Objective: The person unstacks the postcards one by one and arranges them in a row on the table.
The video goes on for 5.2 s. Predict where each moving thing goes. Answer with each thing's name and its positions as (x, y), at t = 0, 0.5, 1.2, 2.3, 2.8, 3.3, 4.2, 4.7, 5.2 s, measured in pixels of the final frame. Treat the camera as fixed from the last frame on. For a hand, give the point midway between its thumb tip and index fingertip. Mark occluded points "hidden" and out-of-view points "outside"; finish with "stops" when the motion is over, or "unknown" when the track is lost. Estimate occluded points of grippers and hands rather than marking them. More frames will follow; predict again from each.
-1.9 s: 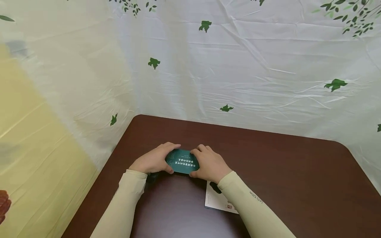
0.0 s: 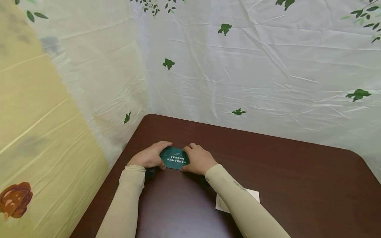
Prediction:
white postcard with red text: (236, 202) (236, 202) (236, 202) (244, 201) (243, 196) (227, 174) (213, 164) stops
left hand: (176, 154) (197, 153) (237, 196) unknown
right hand: (189, 158) (218, 171) (246, 202) (250, 202) (248, 197) (233, 175) (221, 165) (220, 167) (225, 166)

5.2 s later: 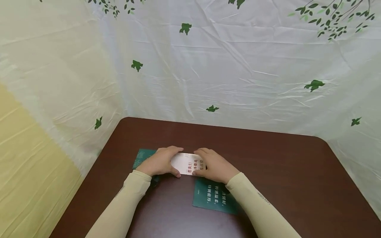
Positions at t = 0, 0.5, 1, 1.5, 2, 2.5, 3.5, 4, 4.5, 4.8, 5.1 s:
white postcard with red text: (186, 164) (196, 163) stops
teal postcard with three text lines: (215, 196) (215, 196) (222, 197) (220, 198) (219, 197) (220, 196) (229, 167) (227, 167) stops
left hand: (190, 161) (214, 185) (218, 194) (215, 194) (216, 193) (216, 192) (227, 166) stops
right hand: (200, 161) (221, 188) (224, 195) (224, 195) (225, 194) (225, 193) (235, 168) stops

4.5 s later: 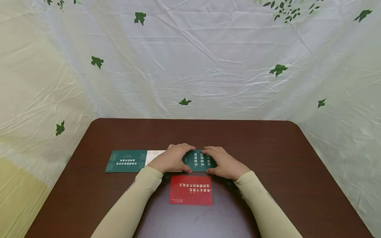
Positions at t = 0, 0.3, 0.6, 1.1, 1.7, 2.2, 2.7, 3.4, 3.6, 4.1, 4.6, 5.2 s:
red postcard: (191, 190) (191, 190) (191, 190) (191, 190) (191, 190) (187, 191) (187, 190) (188, 190) (189, 190) (198, 181) (218, 167) (233, 161)
left hand: (200, 159) (200, 159) (201, 159) (197, 159) (192, 187) (190, 188) (190, 188) (190, 188) (190, 188) (199, 178) (217, 166) (232, 160)
right hand: (210, 160) (210, 160) (210, 160) (207, 161) (198, 187) (199, 188) (199, 189) (199, 190) (199, 190) (207, 180) (226, 168) (240, 162)

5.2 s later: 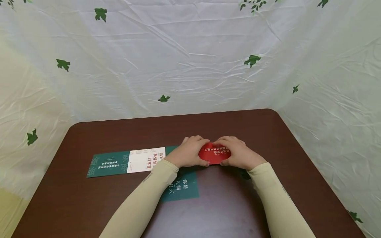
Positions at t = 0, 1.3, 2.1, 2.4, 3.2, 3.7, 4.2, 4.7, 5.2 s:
teal postcard with large characters: (179, 187) (179, 187) (179, 187) (179, 187) (173, 188) (174, 188) (173, 188) (180, 185) (206, 173)
left hand: (215, 153) (219, 150) (185, 171) (180, 181) (173, 186) (173, 186) (173, 186) (182, 182) (209, 171)
right hand: (222, 153) (224, 151) (188, 174) (185, 183) (185, 187) (184, 188) (184, 188) (189, 183) (216, 172)

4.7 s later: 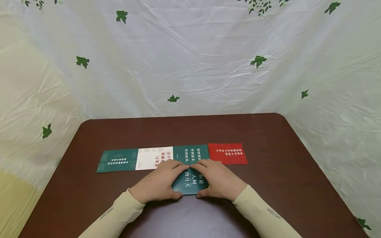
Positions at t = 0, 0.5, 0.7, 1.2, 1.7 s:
teal postcard with large characters: (190, 180) (216, 170) (233, 161) (258, 154) (264, 158)
left hand: (192, 178) (220, 168) (234, 159) (259, 152) (265, 158)
right hand: (200, 179) (226, 168) (241, 160) (266, 152) (273, 156)

